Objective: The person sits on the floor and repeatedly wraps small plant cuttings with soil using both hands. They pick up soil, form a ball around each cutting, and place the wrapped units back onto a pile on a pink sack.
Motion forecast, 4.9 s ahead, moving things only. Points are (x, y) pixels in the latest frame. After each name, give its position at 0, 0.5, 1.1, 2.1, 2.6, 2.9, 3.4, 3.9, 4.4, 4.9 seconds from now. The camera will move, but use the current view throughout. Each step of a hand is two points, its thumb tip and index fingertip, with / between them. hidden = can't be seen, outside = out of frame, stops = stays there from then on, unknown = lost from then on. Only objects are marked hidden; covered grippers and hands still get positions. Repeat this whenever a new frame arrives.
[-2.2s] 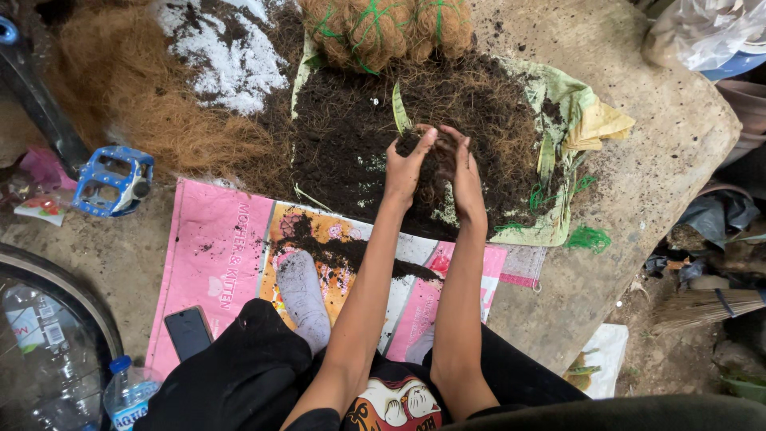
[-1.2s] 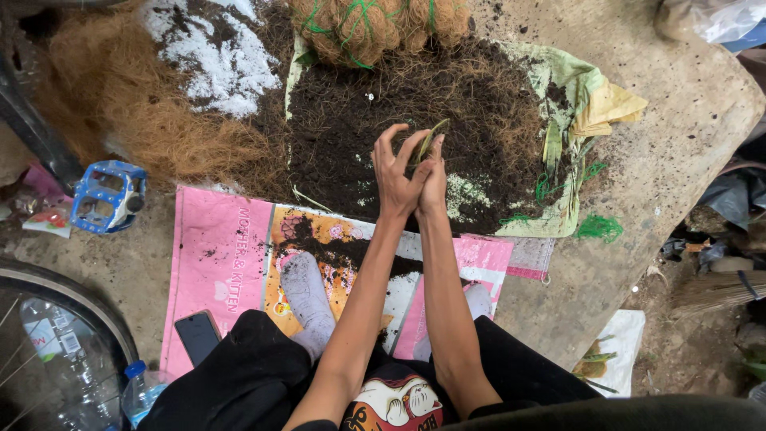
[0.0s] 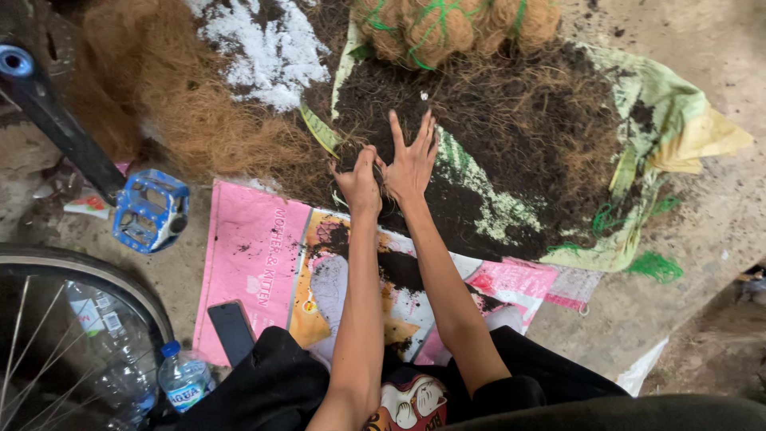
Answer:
snake plant cutting with soil root ball: (345, 156) (336, 147) (364, 151) (438, 147) (575, 158) (587, 190) (598, 200) (604, 195) (627, 229) (623, 228)
left hand: (370, 147)/(360, 140) (359, 141)/(322, 122) (344, 131)/(361, 120) (467, 145)/(453, 133) (559, 134)/(574, 123) (557, 135)/(613, 147) (591, 159)/(613, 161) (634, 201)/(623, 181) (623, 244)/(643, 202) (661, 266)/(656, 209)
right hand: (373, 152)/(395, 113) (401, 144)/(401, 123) (386, 152)/(391, 114) (478, 193)/(484, 182) (575, 183)/(584, 161) (591, 232)/(591, 194) (621, 237)/(630, 207) (697, 220)/(646, 173) (652, 212)/(601, 191) (676, 215)/(631, 180)

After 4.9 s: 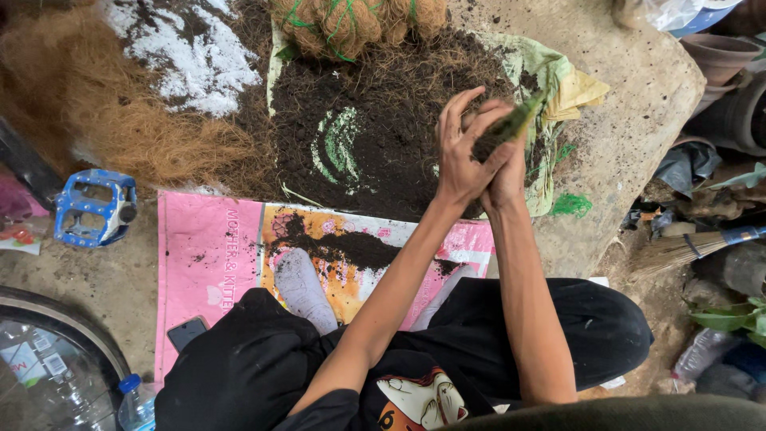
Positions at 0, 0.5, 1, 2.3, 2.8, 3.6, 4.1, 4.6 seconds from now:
snake plant cutting with soil root ball: (493, 138) (421, 119) (340, 129) (458, 110) (476, 123) (491, 133) (484, 126) (429, 121)
left hand: (516, 145)/(506, 112) (444, 113)/(430, 95) (355, 109)/(342, 104) (435, 90)/(474, 94) (454, 82)/(497, 89) (488, 122)/(473, 89) (507, 133)/(488, 95) (454, 111)/(444, 98)
right hand: (525, 121)/(493, 108) (503, 125)/(508, 99) (387, 182)/(421, 160) (469, 84)/(470, 81) (487, 117)/(485, 92) (520, 120)/(484, 117) (518, 120)/(482, 105) (511, 126)/(507, 94)

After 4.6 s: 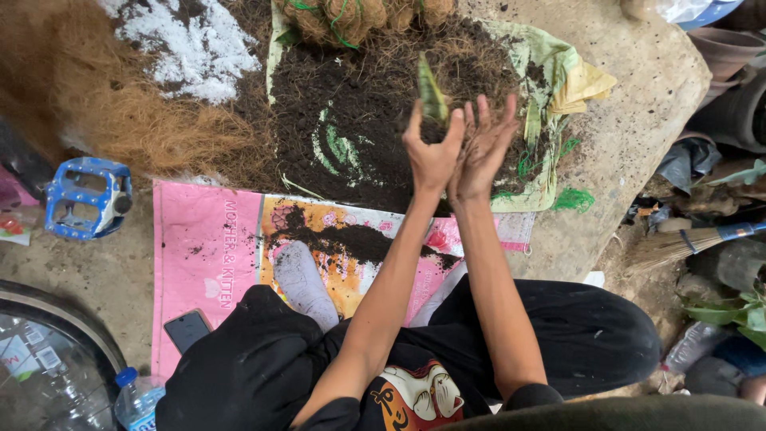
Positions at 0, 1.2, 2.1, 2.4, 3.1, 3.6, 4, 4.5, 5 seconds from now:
snake plant cutting with soil root ball: (433, 123) (314, 123) (433, 122) (443, 125) (432, 126) (449, 137) (453, 140) (452, 135) (389, 122)
left hand: (459, 114)/(449, 100) (328, 122)/(317, 111) (412, 107)/(437, 107) (426, 119)/(442, 110) (448, 115)/(443, 112) (450, 136)/(457, 115) (450, 135)/(440, 105) (482, 143)/(456, 108) (407, 118)/(376, 92)
right hand: (515, 129)/(510, 96) (344, 154)/(348, 134) (442, 102)/(440, 101) (452, 111)/(452, 105) (481, 111)/(452, 97) (492, 117)/(445, 108) (483, 125)/(451, 124) (485, 121)/(451, 107) (469, 128)/(463, 93)

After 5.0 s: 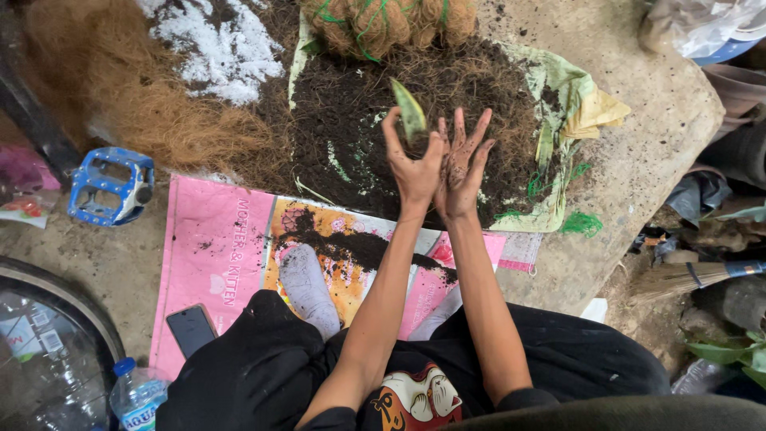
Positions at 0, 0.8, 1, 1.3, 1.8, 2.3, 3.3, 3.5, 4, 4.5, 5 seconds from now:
snake plant cutting with soil root ball: (415, 136) (317, 150) (314, 148) (325, 141) (345, 133) (349, 133) (340, 138) (338, 139) (339, 139) (343, 144) (368, 130)
left hand: (433, 134)/(405, 107) (295, 135)/(310, 131) (287, 133)/(306, 126) (322, 126)/(317, 120) (348, 116)/(338, 109) (352, 117)/(324, 113) (346, 119)/(323, 110) (343, 121)/(320, 113) (341, 121)/(315, 117) (338, 123)/(330, 116) (382, 118)/(378, 113)
right hand: (493, 148)/(488, 114) (342, 152)/(372, 113) (337, 144)/(330, 109) (336, 190)/(333, 156) (389, 201)/(387, 183) (430, 206)/(459, 204) (415, 255)/(406, 249) (406, 248)/(394, 243) (433, 195)/(430, 185) (368, 190)/(390, 159) (425, 154)/(434, 150)

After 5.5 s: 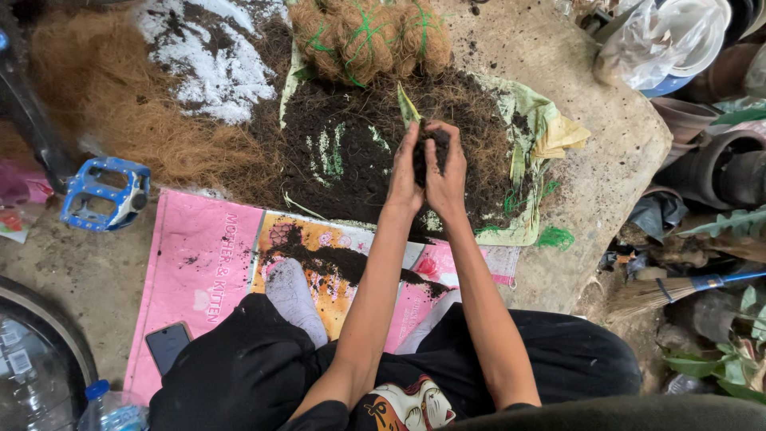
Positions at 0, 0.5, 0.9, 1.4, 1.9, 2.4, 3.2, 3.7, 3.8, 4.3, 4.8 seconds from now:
snake plant cutting with soil root ball: (423, 146) (423, 156) (440, 163) (446, 172) (446, 168) (351, 159) (350, 158) (405, 159) (411, 157) (418, 157) (442, 165)
left hand: (410, 127)/(428, 124) (423, 145)/(418, 133) (429, 149)/(444, 150) (470, 172)/(456, 158) (465, 166)/(452, 160) (369, 154)/(347, 146) (360, 151)/(349, 135) (395, 140)/(404, 136) (399, 138)/(413, 136) (416, 141)/(421, 131) (445, 156)/(452, 149)
right hand: (428, 137)/(431, 129) (460, 152)/(457, 143) (489, 149)/(445, 130) (478, 151)/(447, 156) (498, 156)/(477, 123) (389, 200)/(424, 187) (383, 196)/(385, 188) (444, 135)/(436, 144) (441, 136)/(438, 139) (438, 161)/(437, 128) (504, 156)/(452, 128)

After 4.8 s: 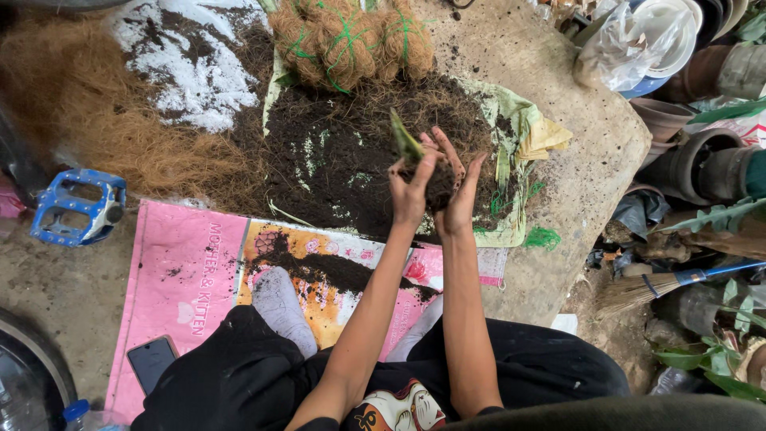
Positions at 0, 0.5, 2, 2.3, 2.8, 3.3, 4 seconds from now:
snake plant cutting with soil root ball: (429, 171) (439, 181) (337, 162) (336, 164) (357, 156) (415, 158) (430, 168)
left hand: (431, 162)/(438, 155) (462, 179)/(447, 163) (322, 153)/(341, 142) (312, 156)/(333, 145) (367, 152)/(353, 148) (393, 152)/(421, 152) (394, 147)/(426, 143)
right hand: (488, 161)/(437, 135) (467, 160)/(438, 158) (354, 195)/(365, 176) (345, 196)/(349, 182) (398, 175)/(400, 176) (425, 144)/(421, 141) (467, 151)/(465, 129)

